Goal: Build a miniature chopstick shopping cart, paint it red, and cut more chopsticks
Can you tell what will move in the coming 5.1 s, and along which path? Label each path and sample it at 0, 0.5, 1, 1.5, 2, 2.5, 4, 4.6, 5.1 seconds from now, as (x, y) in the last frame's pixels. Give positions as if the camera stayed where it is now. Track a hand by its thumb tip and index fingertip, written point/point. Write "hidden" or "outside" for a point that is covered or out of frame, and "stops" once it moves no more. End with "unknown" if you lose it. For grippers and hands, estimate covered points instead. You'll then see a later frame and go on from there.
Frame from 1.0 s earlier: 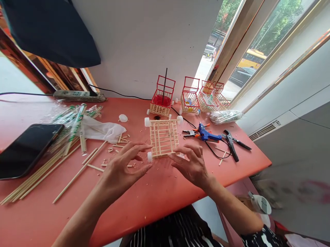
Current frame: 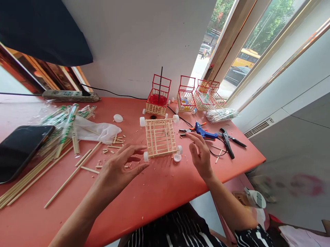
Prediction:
right hand: (191, 143)/(185, 134) (182, 149)/(179, 143) (181, 150)/(179, 143) (165, 169)/(165, 153) (163, 169)/(163, 155) (163, 169)/(164, 154) (161, 170)/(160, 155) (162, 169)/(162, 155) (166, 165)/(166, 154)

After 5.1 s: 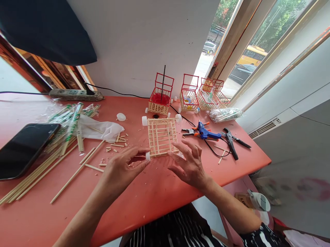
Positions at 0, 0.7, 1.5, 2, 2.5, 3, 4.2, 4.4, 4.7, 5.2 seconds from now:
right hand: (168, 165)/(168, 154) (159, 171)/(160, 154) (163, 172)/(167, 150) (170, 170)/(173, 152) (156, 177)/(159, 156) (154, 175)/(157, 155) (162, 175)/(166, 153) (153, 179)/(156, 155) (153, 177)/(155, 155) (162, 173)/(166, 153)

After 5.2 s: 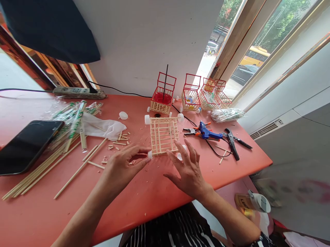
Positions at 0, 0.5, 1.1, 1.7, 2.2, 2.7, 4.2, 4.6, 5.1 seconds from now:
left hand: (150, 158)/(150, 151) (151, 158)/(151, 151) (150, 158)/(151, 152) (150, 159)/(150, 152) (151, 158)/(151, 152) (151, 158)/(151, 152) (150, 158)/(150, 152) (150, 155)/(149, 148) (139, 144)/(138, 143)
right hand: (163, 172)/(168, 152) (153, 177)/(156, 154) (170, 171)/(175, 151) (165, 173)/(170, 152) (152, 176)/(155, 153) (166, 171)/(171, 150) (170, 170)/(175, 150) (191, 149)/(191, 134) (191, 135)/(185, 132)

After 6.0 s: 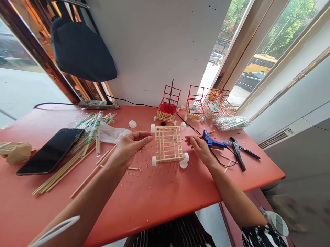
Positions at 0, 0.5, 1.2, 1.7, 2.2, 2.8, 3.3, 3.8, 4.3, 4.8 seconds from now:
left hand: (154, 136)/(151, 135) (150, 135)/(145, 135) (134, 129)/(127, 136) (116, 121)/(109, 128) (130, 125)/(125, 114) (153, 134)/(149, 134) (134, 117)/(126, 122) (88, 122)/(79, 131) (140, 146)/(138, 142) (154, 144)/(150, 137)
right hand: (189, 137)/(184, 138) (189, 137)/(184, 139) (188, 138)/(184, 140) (188, 139)/(184, 140) (188, 140)/(184, 141) (188, 140)/(183, 142) (187, 141)/(183, 143) (188, 141)/(183, 144) (197, 144)/(191, 138) (166, 180)/(168, 157)

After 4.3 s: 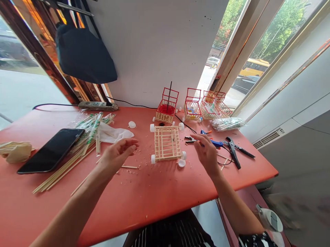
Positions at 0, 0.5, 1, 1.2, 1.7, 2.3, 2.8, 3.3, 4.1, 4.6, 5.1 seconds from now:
left hand: (140, 145)/(138, 142) (153, 143)/(149, 137) unknown
right hand: (194, 142)/(189, 137) (165, 178)/(167, 155) (164, 179)/(165, 156) (163, 180)/(164, 156) (165, 178)/(169, 154) (172, 174)/(176, 153) (174, 174)/(178, 153) (163, 180)/(166, 157) (174, 176)/(177, 155) (175, 176)/(177, 155) (173, 177)/(175, 156)

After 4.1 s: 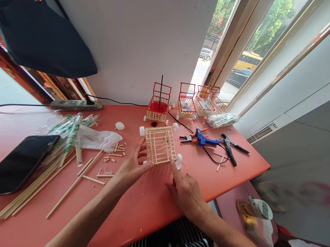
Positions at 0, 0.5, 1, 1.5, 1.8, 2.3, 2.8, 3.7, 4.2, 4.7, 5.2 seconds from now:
unpainted chopstick cart with white wheels: (161, 145) (161, 145) (161, 145) (161, 145) (161, 145) (161, 145) (161, 145) (161, 146) (159, 138) (151, 130) (153, 136)
left hand: (155, 159)/(147, 137) (155, 158)/(147, 137) (158, 159)/(148, 136) (159, 159)/(149, 137) (158, 159)/(149, 137) (153, 152)/(145, 137) (145, 146)/(143, 136) (150, 144)/(148, 136) (144, 141)/(144, 127) (129, 144)/(136, 135) (132, 152)/(140, 146)
right hand: (170, 180)/(172, 158) (171, 180)/(172, 158) (169, 181)/(170, 159) (159, 186)/(160, 162) (168, 182)/(169, 159) (170, 181)/(171, 159) (187, 146)/(183, 144) (171, 141)/(170, 138) (173, 139)/(171, 134) (173, 129)/(164, 130) (166, 143)/(162, 137)

